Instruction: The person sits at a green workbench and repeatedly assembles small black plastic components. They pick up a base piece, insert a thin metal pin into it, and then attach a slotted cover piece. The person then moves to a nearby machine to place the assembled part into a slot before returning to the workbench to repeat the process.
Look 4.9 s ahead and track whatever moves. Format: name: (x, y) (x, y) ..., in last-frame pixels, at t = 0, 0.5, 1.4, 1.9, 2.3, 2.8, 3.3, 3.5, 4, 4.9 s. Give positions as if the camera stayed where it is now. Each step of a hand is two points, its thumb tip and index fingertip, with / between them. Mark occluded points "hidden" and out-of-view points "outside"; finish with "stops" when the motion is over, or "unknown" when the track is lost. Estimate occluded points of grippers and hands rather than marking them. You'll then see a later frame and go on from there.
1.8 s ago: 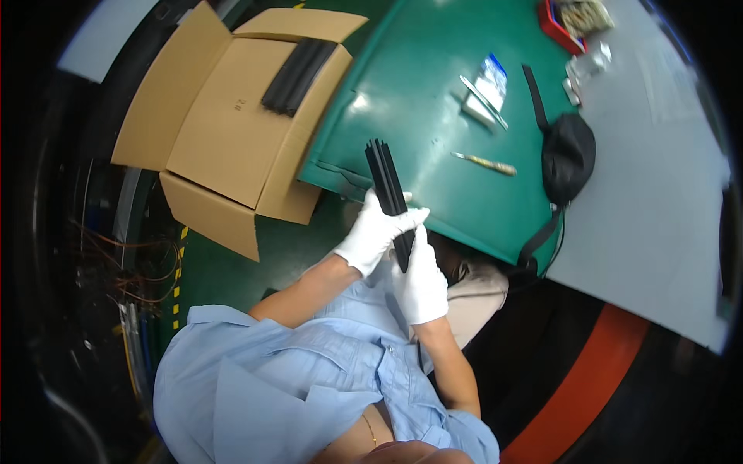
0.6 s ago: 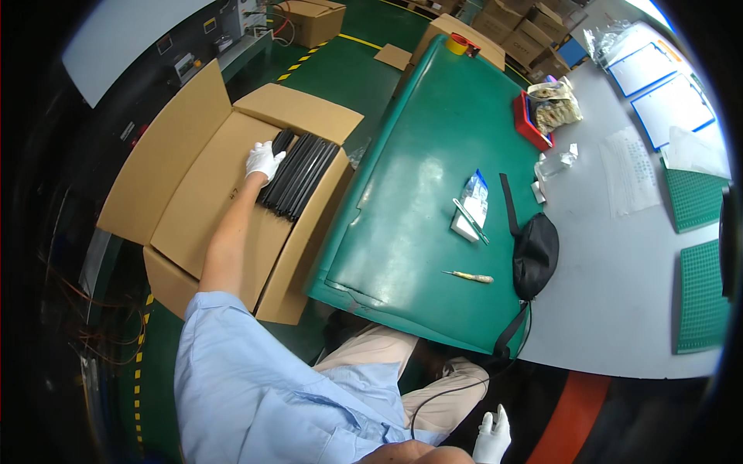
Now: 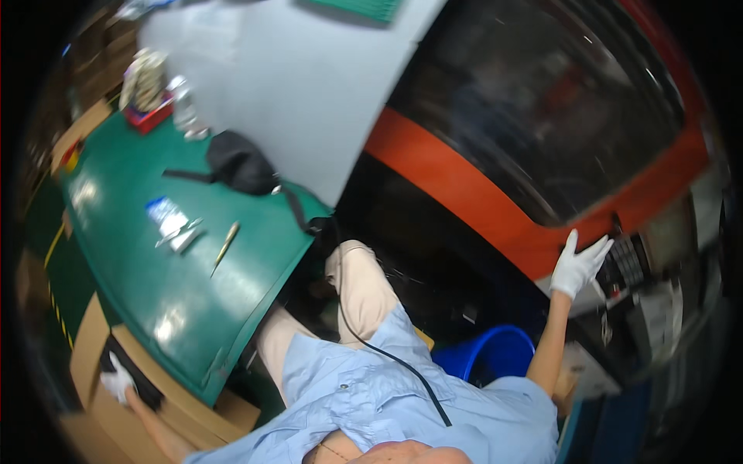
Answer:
orange sliding machine door with window: (540, 133) (537, 133) (454, 55) (404, 12) (374, 11) (389, 50) (399, 89) (411, 67) (389, 27) (381, 77)
left hand: (111, 354)/(105, 375) (99, 289)/(86, 296) (499, 127)/(485, 129) (447, 108)/(440, 112) (433, 104)/(431, 110) (438, 99)/(433, 109) (442, 96)/(435, 115) (445, 105)/(442, 120) (433, 103)/(430, 110) (426, 108)/(415, 112)
right hand: (577, 231)/(609, 237) (604, 231)/(611, 237) (558, 120)/(550, 120) (534, 82)/(527, 86) (545, 66)/(541, 65) (577, 88)/(572, 87) (598, 240)/(600, 236) (568, 159)/(570, 163) (535, 53)/(539, 57) (534, 53)/(530, 60)

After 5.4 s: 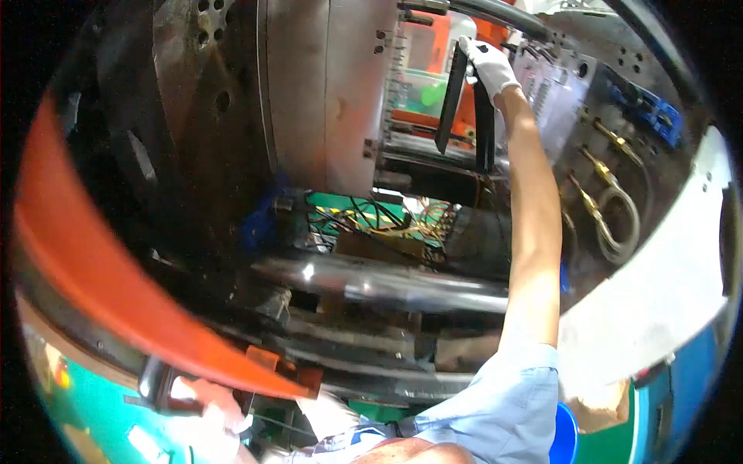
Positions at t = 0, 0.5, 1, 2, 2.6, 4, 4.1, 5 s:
orange sliding machine door with window: (104, 296) (295, 266) (439, 280) outside stops
black slotted plastic strip: (450, 97) (638, 404) (624, 457) outside outside outside outside outside
black slotted plastic strip: (484, 121) (637, 429) outside outside outside stops
blue-topped plastic packet with white block: (146, 445) (146, 445) (146, 445) (146, 445) (146, 445) (146, 453) (149, 459) outside
left hand: (212, 370)/(210, 374) (422, 444)/(411, 420) (584, 419)/(575, 431) outside outside outside outside outside

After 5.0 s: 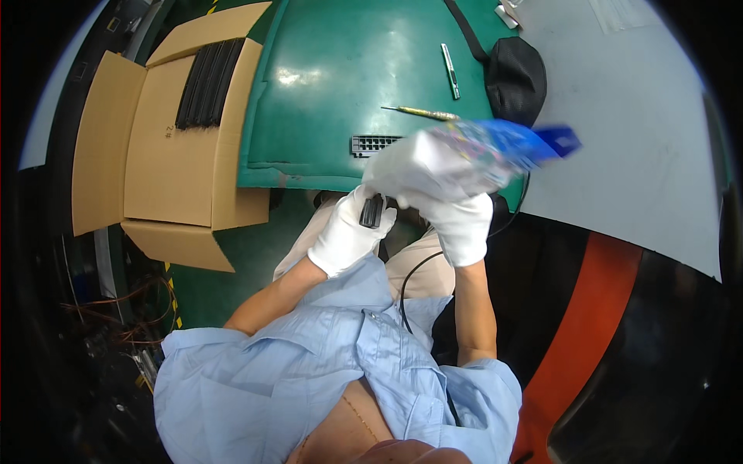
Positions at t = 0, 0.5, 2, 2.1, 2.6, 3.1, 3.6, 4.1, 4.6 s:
black slotted plastic strip: (371, 212) (367, 213) (338, 176) (331, 175) (338, 180) (346, 189) (370, 216) (323, 225) (337, 216)
blue-topped plastic packet with white block: (464, 160) (467, 166) (411, 33) (407, 34) (409, 48) stops
green utility knife: (450, 72) (450, 72) (450, 72) (450, 72) (453, 65) (411, 46) (417, 56) stops
yellowish-handled metal scraper: (424, 113) (424, 113) (424, 113) (424, 113) (424, 113) (424, 113) (415, 109) (460, 226) (386, 289)
left hand: (393, 214)/(383, 199) (391, 216)/(384, 190) (374, 174)/(354, 179) (366, 174)/(347, 180) (370, 185)/(351, 186) (379, 190)/(358, 192) (404, 215)/(384, 213) (373, 247)/(386, 233) (301, 213)/(297, 181)
right hand: (407, 199)/(417, 176) (418, 202)/(429, 179) (395, 58)/(421, 48) (395, 57)/(421, 52) (444, 90)/(460, 94) (424, 64)/(421, 58) (416, 114)/(424, 108) (424, 232)/(421, 226) (349, 270)/(364, 263)

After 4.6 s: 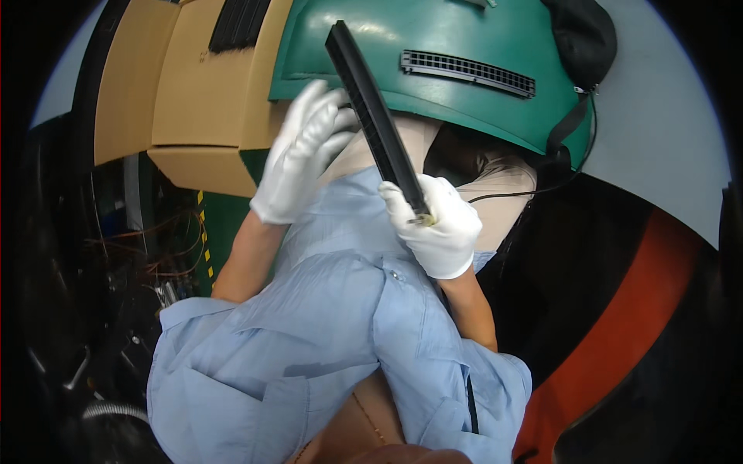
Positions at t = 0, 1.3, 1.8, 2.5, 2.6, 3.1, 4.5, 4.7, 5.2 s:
black slotted plastic strip: (376, 122) (377, 159) (373, 181) (383, 204) (385, 202) (401, 188) (405, 207) (403, 205) (426, 229)
yellowish-handled metal scraper: (426, 219) (380, 243) (376, 247) (431, 178) (444, 158) (482, 139) (438, 194) (461, 181) (496, 224)
left hand: (329, 107)/(332, 83) (392, 129)/(402, 142) (363, 144)/(388, 176) (368, 176)/(386, 222) (368, 175)/(383, 223) (386, 158)/(398, 197) (379, 130)/(412, 207) (373, 133)/(406, 207) (410, 150)/(469, 172)
right hand: (383, 188)/(403, 183) (389, 253)/(381, 238) (379, 250)/(381, 243) (427, 186)/(436, 181) (437, 167)/(448, 163) (431, 129)/(434, 122) (449, 209)/(438, 187) (453, 182)/(455, 175) (431, 179)/(439, 163)

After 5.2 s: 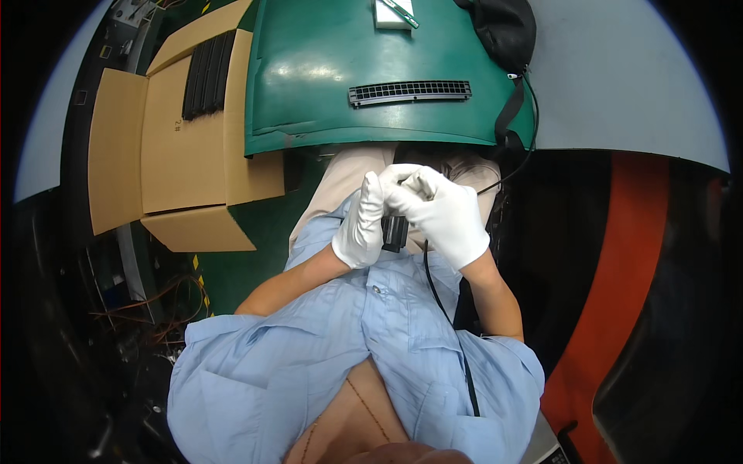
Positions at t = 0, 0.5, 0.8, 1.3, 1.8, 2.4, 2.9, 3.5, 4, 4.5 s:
black slotted plastic strip: (395, 232) (369, 186) (348, 156) (333, 128) (341, 156) (334, 146) (346, 196) (354, 221) (355, 190) (357, 203)
yellowish-handled metal scraper: (439, 203) (475, 227) (435, 215) (381, 223) (355, 187) (374, 238) (363, 212) (389, 153) (382, 155) (374, 191)
left hand: (362, 169)/(421, 176) (452, 310)/(483, 129) (433, 279)/(459, 121) (326, 81)/(336, 88) (345, 101)/(361, 113) (331, 89)/(353, 106) (336, 144)/(360, 175) (337, 184)/(363, 217) (341, 165)/(362, 159) (329, 146)/(358, 204)
right hand: (387, 189)/(393, 176) (425, 221)/(425, 211) (400, 211)/(409, 193) (345, 203)/(357, 183) (370, 201)/(357, 186) (370, 252)/(358, 238) (383, 225)/(363, 209) (409, 164)/(393, 149) (381, 154)/(372, 133) (394, 203)/(373, 185)

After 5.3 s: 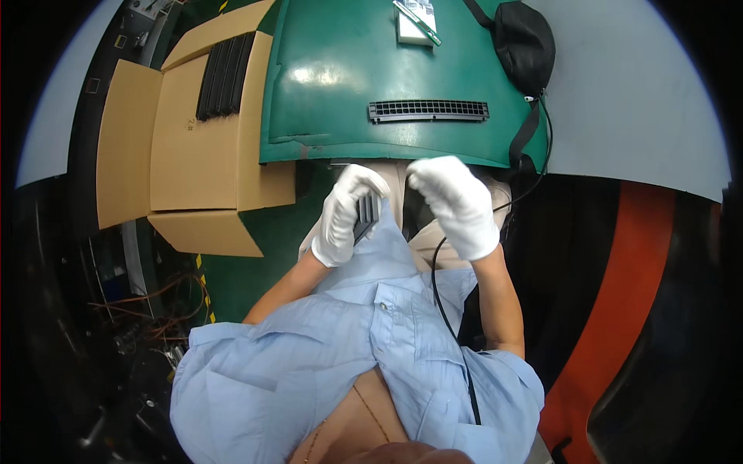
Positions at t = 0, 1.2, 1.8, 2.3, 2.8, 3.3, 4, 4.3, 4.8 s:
black slotted plastic strip: (366, 215) (339, 77) stops
black slotted plastic strip: (428, 110) (419, 131) (400, 159) (369, 167) (371, 169) (368, 175) (375, 239) (377, 235) (378, 191)
yellowish-handled metal scraper: hidden (453, 167) (402, 233) (391, 203) (379, 240) (384, 237) (415, 196) (424, 178) (405, 207)
left hand: (338, 191)/(381, 195) (421, 165)/(422, 147) (390, 123)/(421, 146) (381, 130)/(396, 147) (382, 134)/(394, 152) (360, 133)/(390, 160) (359, 213)/(380, 252) (361, 211)/(381, 250) (354, 136)/(394, 181)
right hand: (425, 193)/(412, 168) (454, 144)/(437, 115) (405, 217)/(378, 180) (391, 210)/(399, 199) (393, 247)/(387, 236) (390, 244)/(391, 234) (422, 200)/(429, 198) (434, 184)/(436, 181) (372, 202)/(387, 160)

